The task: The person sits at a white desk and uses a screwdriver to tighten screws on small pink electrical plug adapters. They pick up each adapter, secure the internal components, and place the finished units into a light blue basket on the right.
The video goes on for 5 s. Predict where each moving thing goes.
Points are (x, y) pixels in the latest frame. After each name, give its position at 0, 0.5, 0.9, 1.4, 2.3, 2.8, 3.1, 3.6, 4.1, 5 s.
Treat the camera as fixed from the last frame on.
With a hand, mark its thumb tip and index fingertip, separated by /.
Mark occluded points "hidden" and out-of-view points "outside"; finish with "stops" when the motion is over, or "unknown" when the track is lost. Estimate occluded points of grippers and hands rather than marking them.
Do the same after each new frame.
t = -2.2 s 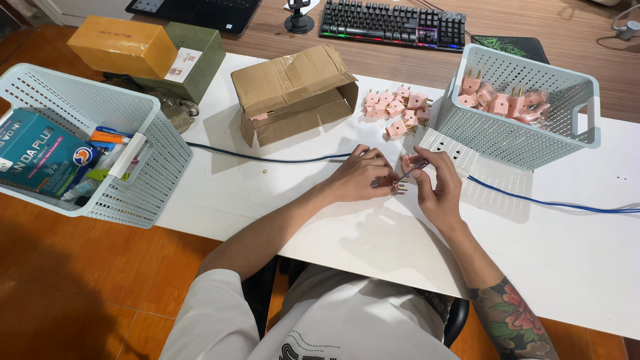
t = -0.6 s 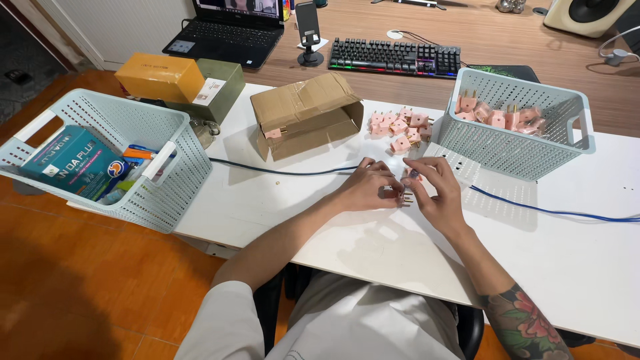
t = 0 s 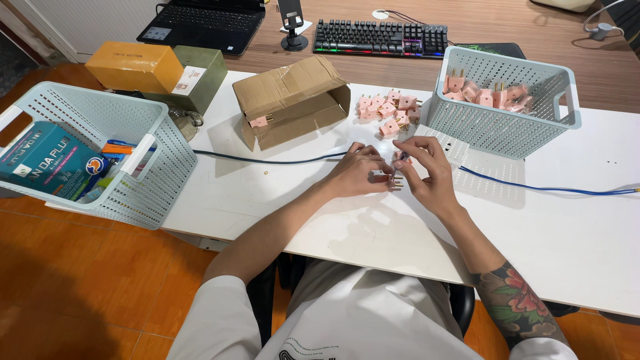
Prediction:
small clear-handled screwdriver: (399, 162) (402, 162) (430, 146) (416, 149) (404, 156) (411, 154) (406, 157) (406, 158) (412, 145) (391, 159)
left hand: (395, 186)/(389, 178) (392, 188)/(388, 181) (388, 170)/(388, 160) (376, 173)/(381, 168) (384, 188)/(383, 179) (385, 185)/(385, 175) (386, 184)/(386, 178) (386, 183)/(386, 177) (372, 152)/(371, 144) (375, 149)/(369, 156)
right hand: (398, 160)/(398, 141) (404, 158)/(398, 141) (437, 145)/(439, 125) (412, 149)/(418, 127) (402, 155)/(405, 133) (411, 147)/(415, 130) (402, 154)/(406, 138) (403, 153)/(407, 138) (408, 146)/(421, 145) (396, 169)/(397, 161)

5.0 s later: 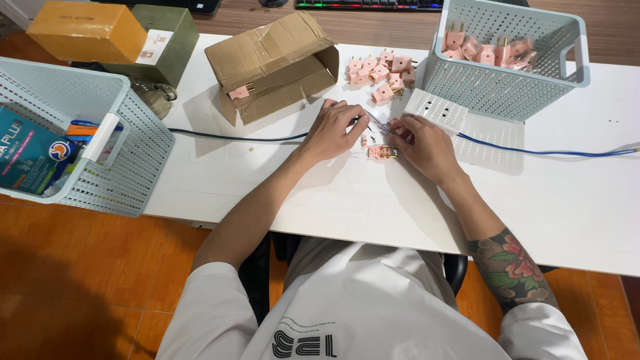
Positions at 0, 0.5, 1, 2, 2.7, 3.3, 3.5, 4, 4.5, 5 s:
brass plug pin: hidden hidden hidden hidden hidden hidden hidden (392, 148) (388, 135) hidden
left hand: (369, 117)/(362, 126) (368, 119)/(364, 125) (370, 125)/(367, 128) (379, 131)/(369, 136) (381, 142)/(373, 143) (379, 128)/(370, 132) (381, 155)/(368, 138) (381, 159)/(373, 142) (375, 135)/(367, 136) (378, 138)/(373, 130)
right hand: (391, 138)/(392, 130) (393, 138)/(394, 127) (390, 124)/(392, 119) (385, 131)/(388, 130) (383, 145)/(389, 153) (389, 134)/(394, 134) (393, 139)/(397, 136) (391, 147)/(395, 144) (387, 138)/(393, 136) (385, 145)/(391, 140)

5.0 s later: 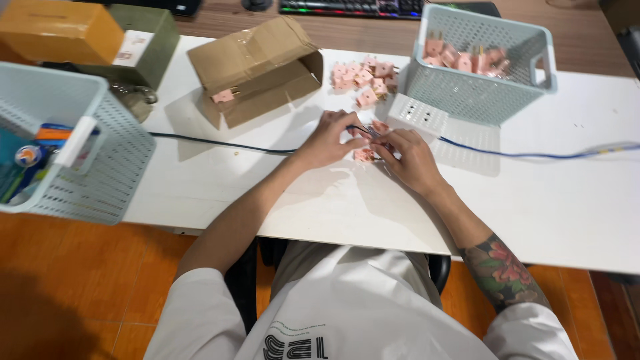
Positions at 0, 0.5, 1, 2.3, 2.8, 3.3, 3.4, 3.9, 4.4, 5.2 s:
brass plug pin: hidden hidden hidden (386, 130) (388, 132) (381, 134) (381, 135) (378, 138) (374, 142) (376, 151)
left hand: (364, 141)/(359, 134) (365, 140)/(361, 136) (366, 139)/(353, 136) (363, 128)/(361, 136) (361, 130)/(355, 136) (364, 134)/(357, 141) (364, 134)/(357, 141) (367, 138)/(358, 146) (367, 141)/(362, 150) (364, 159)/(371, 142)
right hand: (371, 148)/(376, 144) (373, 148)/(377, 144) (375, 146)/(376, 145) (383, 136)/(389, 130) (385, 135)/(387, 129) (381, 137)/(384, 131) (381, 138)/(384, 132) (376, 141)/(379, 135) (374, 145)/(375, 138) (375, 150)/(378, 147)

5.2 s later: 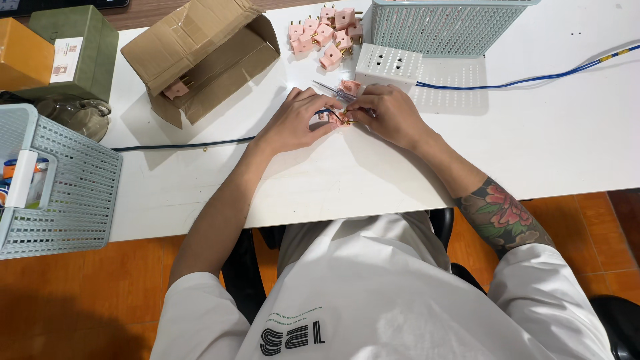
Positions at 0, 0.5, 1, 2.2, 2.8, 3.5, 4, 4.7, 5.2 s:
small clear-handled screwdriver: (339, 93) (339, 93) (340, 97) (354, 89) (341, 86) (345, 97) (356, 82) (322, 91) (328, 110)
dark blue cable: (204, 145) (204, 145) (202, 145) (203, 145) (198, 144) (197, 150) (200, 147) (192, 153) (196, 153)
left hand: (337, 127)/(341, 107) (336, 125)/(340, 116) (334, 125)/(339, 117) (336, 125)/(341, 118) (333, 125)/(333, 120) (336, 131)/(337, 123) stops
right hand: (348, 114)/(351, 110) (352, 114)/(353, 112) (366, 105)/(369, 97) (375, 77)/(366, 68) (357, 82)/(344, 62) (357, 82)/(348, 56) (356, 90)/(353, 68) (347, 97)/(343, 77) (358, 93)/(349, 77)

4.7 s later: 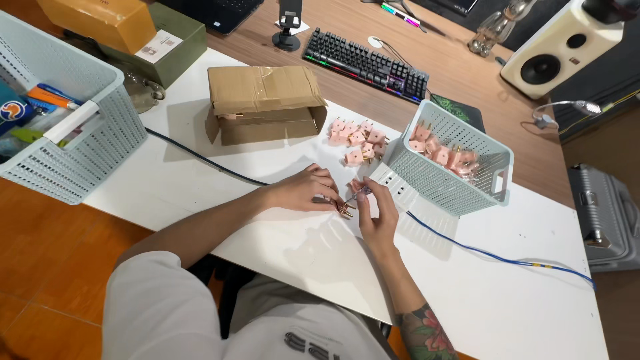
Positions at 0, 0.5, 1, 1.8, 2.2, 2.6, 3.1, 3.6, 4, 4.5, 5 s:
left hand: (336, 210)/(336, 206) (335, 211)/(336, 206) (334, 209)/(339, 205) (335, 210)/(340, 205) (338, 210)/(339, 206) (338, 209)/(339, 206) (339, 209)/(337, 205) (339, 210)/(340, 204) (338, 210)/(347, 193) stops
right hand: (360, 193)/(364, 178) (369, 196)/(369, 182) (373, 193)/(378, 176) (375, 195)/(388, 176) (370, 194)/(377, 177) (365, 188)/(375, 171) (365, 187)/(367, 174) (373, 187)/(373, 173) (368, 188)/(377, 174) (373, 190)/(374, 172) (365, 188)/(374, 173)

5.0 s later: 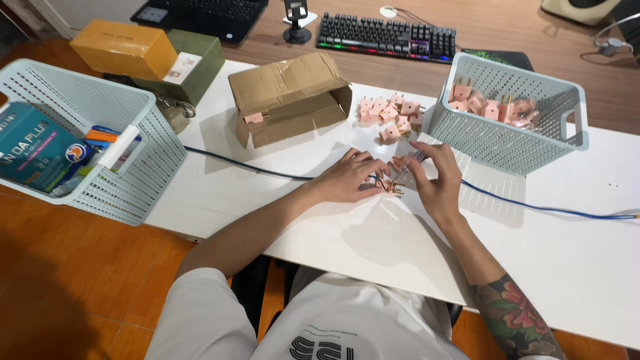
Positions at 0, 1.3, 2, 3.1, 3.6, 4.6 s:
small clear-handled screwdriver: (408, 164) (405, 164) (427, 154) (398, 175) (398, 175) hidden
left hand: (381, 192)/(385, 175) (380, 191)/(382, 180) (380, 191)/(383, 181) (382, 193)/(386, 182) (383, 193)/(384, 185) (388, 177)/(385, 182)
right hand: (408, 160)/(414, 141) (412, 153)/(408, 137) (433, 152)/(440, 141) (402, 187)/(407, 182) (397, 193)/(403, 188) (392, 183)/(399, 177)

